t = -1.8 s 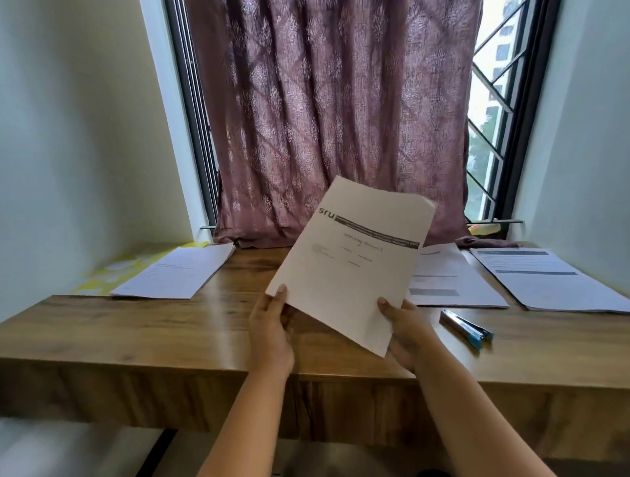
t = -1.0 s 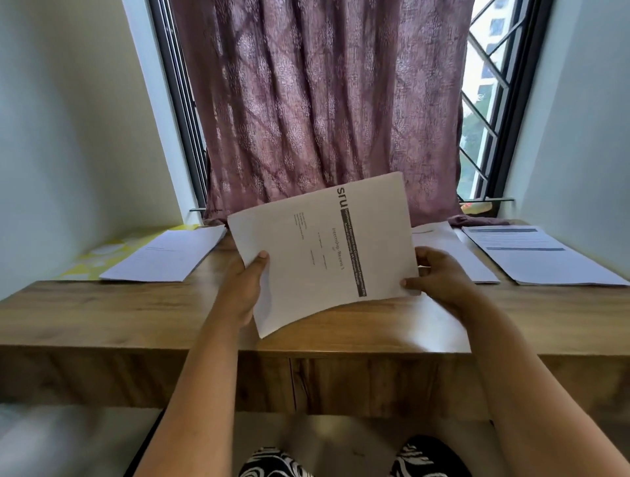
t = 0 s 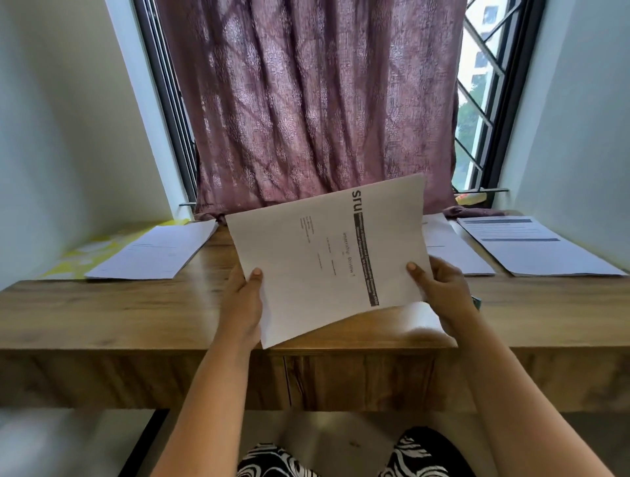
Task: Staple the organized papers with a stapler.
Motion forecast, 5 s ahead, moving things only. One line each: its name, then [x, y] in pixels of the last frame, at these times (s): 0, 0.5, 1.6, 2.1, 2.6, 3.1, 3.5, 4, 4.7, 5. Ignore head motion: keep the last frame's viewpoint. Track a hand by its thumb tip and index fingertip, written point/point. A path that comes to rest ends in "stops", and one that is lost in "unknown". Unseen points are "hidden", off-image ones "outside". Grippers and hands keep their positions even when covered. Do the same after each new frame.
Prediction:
paper set with sru logo cover: [335, 258] [340, 326] [366, 348] [364, 344] [367, 340] [367, 340] [368, 340] [366, 338] [361, 351] [362, 345]
blue and silver stapler: [476, 303] [476, 303] [447, 281] [370, 233] [357, 239] [339, 246] [338, 243] [333, 245] [458, 281] [454, 291]
left hand: [256, 268]/[259, 259] [320, 252]/[290, 232] [327, 274]/[330, 269] [328, 270]/[331, 265] [327, 269]/[330, 262] [331, 268]/[329, 263] [328, 269]/[324, 266] [331, 268]/[331, 268] [330, 280]/[330, 272] [326, 278]/[326, 268]
right hand: [409, 264]/[406, 258] [397, 280]/[396, 276] [439, 285]/[451, 284] [376, 241]/[374, 232] [362, 248]/[362, 237] [341, 253]/[342, 244] [338, 247]/[335, 235] [329, 256]/[333, 248] [449, 277]/[462, 270] [443, 291]/[463, 283]

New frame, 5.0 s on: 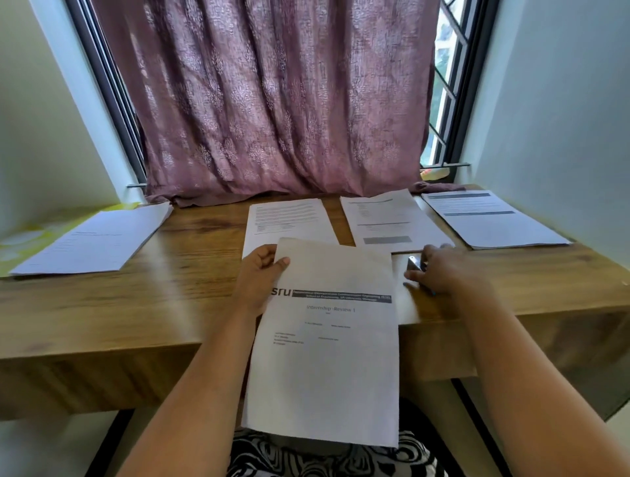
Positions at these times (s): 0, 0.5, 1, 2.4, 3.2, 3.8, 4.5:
paper set with sru logo cover: [328, 328] [290, 268] [208, 229] [183, 228] stops
paper set with paragraphs of text: [289, 225] [289, 225] [289, 225] [274, 220] [277, 196] [284, 186] [302, 202]
blue and silver stapler: [417, 268] [432, 277] stops
left hand: [289, 261]/[289, 251] [219, 226]/[216, 222] [187, 273]/[172, 258] [276, 239]/[249, 231] [252, 226]/[243, 216] [246, 184]/[219, 160] [267, 257]/[261, 238]
right hand: [406, 268]/[426, 258] [358, 279]/[351, 264] [282, 246]/[281, 235] [312, 243]/[326, 232] [311, 225]/[334, 214] [340, 188]/[348, 175] [345, 241]/[348, 221]

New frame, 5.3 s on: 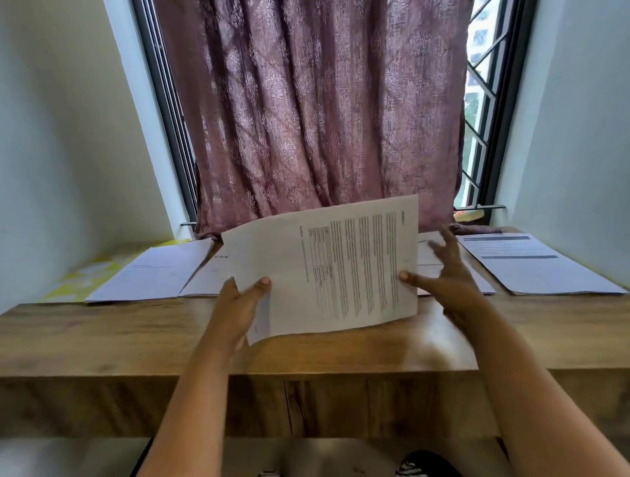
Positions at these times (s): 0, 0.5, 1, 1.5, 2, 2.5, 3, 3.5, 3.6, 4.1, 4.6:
paper set with paragraphs of text: [325, 270] [340, 271] [345, 268] [333, 330] [366, 377] [371, 380] [374, 376] stops
blue and silver stapler: [470, 323] [470, 323] [470, 323] [470, 323] [470, 323] [460, 314] [402, 270] [374, 270] [374, 270] [368, 265] [357, 270]
left hand: [266, 273]/[260, 267] [292, 279]/[250, 247] [278, 291]/[278, 280] [281, 271]/[251, 249] [341, 294]/[345, 296] [341, 298]/[349, 298] [342, 296]/[346, 292] [343, 295]/[345, 287] [343, 294]/[346, 285] [341, 294]/[345, 288] [348, 291]/[342, 286]
right hand: [400, 276]/[429, 231] [397, 273]/[413, 252] [400, 296]/[406, 277] [409, 307]/[394, 296] [416, 315]/[406, 307] [448, 311]/[460, 312] [413, 274]/[402, 260] [378, 274]/[382, 266] [377, 274]/[380, 266] [373, 269]/[371, 260] [357, 270]/[357, 264]

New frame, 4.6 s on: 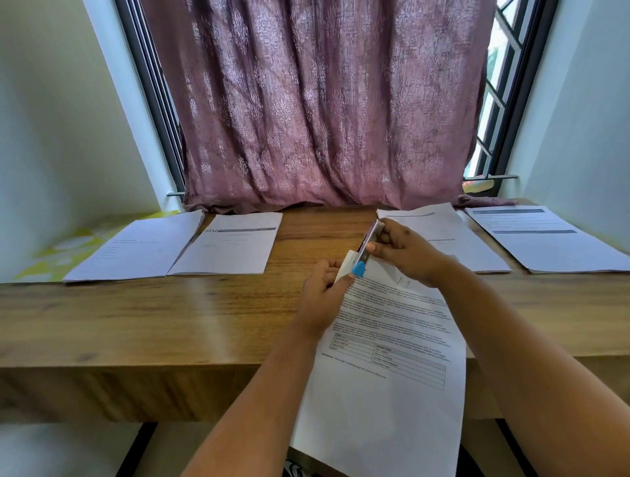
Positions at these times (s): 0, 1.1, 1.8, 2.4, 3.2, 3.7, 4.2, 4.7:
paper set with paragraphs of text: [387, 357] [374, 355] [348, 261] [328, 244] [328, 237] stops
blue and silver stapler: [367, 248] [475, 284] [489, 297] [489, 297] [486, 287] [550, 288] stops
left hand: [356, 271]/[349, 266] [343, 277]/[346, 270] [289, 207]/[289, 202] [331, 283]/[314, 270] [384, 278]/[358, 253] [429, 264]/[387, 238] [422, 249]/[414, 247] [398, 263]/[378, 233]
right hand: [367, 248]/[367, 241] [467, 280]/[471, 268] [416, 310]/[415, 286] [355, 266]/[366, 258] [488, 294]/[488, 282] [469, 264]/[478, 250] [463, 261]/[478, 256] [477, 248]/[494, 240]

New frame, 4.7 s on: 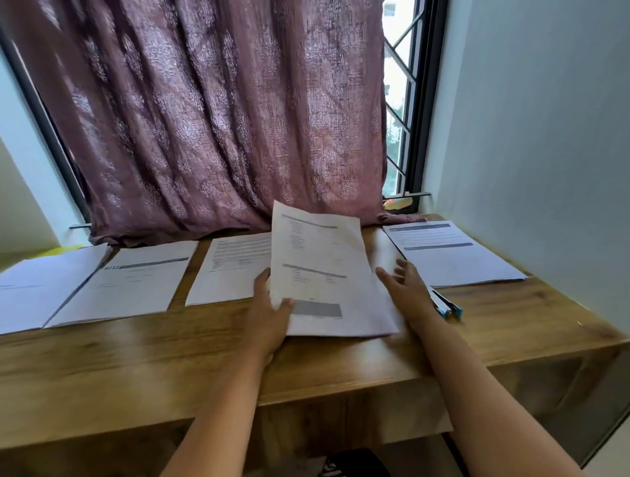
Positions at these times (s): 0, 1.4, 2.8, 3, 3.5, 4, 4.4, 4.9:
paper set with gray tables: [325, 275] [253, 253] [248, 282] [247, 274] [239, 282] [265, 280] [256, 248] [259, 249]
left hand: [295, 293]/[276, 263] [218, 313]/[209, 287] [179, 325]/[146, 296] [163, 322]/[158, 304] [155, 322]/[158, 303] [183, 322]/[141, 312] [185, 230]/[182, 225] [185, 269]/[191, 259]
right hand: [376, 269]/[395, 260] [310, 297]/[313, 278] [327, 306]/[329, 288] [333, 302]/[334, 280] [330, 295]/[328, 283] [305, 298]/[313, 280] [313, 238]/[310, 218] [324, 266]/[328, 248]

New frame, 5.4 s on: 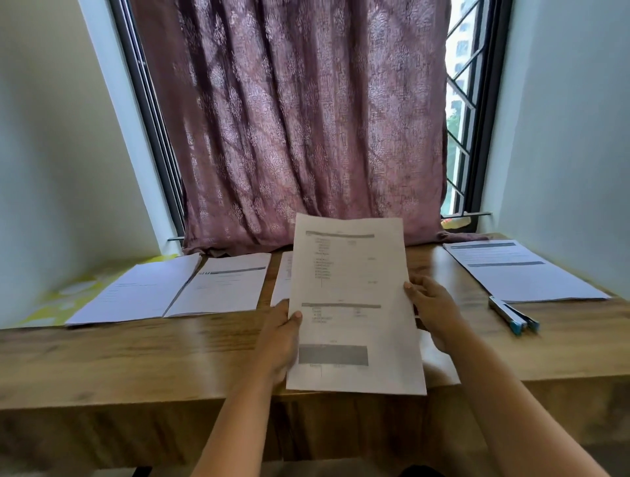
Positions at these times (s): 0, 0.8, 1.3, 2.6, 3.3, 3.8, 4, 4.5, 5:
paper set with gray tables: [352, 303] [369, 357] [371, 372] [371, 356] [369, 353] [371, 356] [369, 351] [369, 361] [364, 380]
blue and silver stapler: [513, 316] [513, 316] [479, 309] [335, 263] [327, 274] [324, 273] [334, 260] [442, 318] [454, 319]
left hand: [299, 312]/[308, 303] [311, 291]/[315, 291] [323, 292]/[324, 299] [315, 288]/[317, 287] [318, 282]/[316, 281] [327, 292]/[320, 292] [330, 295]/[317, 286] [318, 291]/[317, 296] [321, 309]/[308, 278]
right hand: [404, 284]/[400, 285] [425, 316]/[427, 315] [489, 315]/[486, 310] [332, 270]/[339, 253] [321, 280]/[323, 267] [316, 284]/[322, 275] [327, 263]/[330, 257] [435, 311]/[448, 314] [382, 316]/[379, 307]

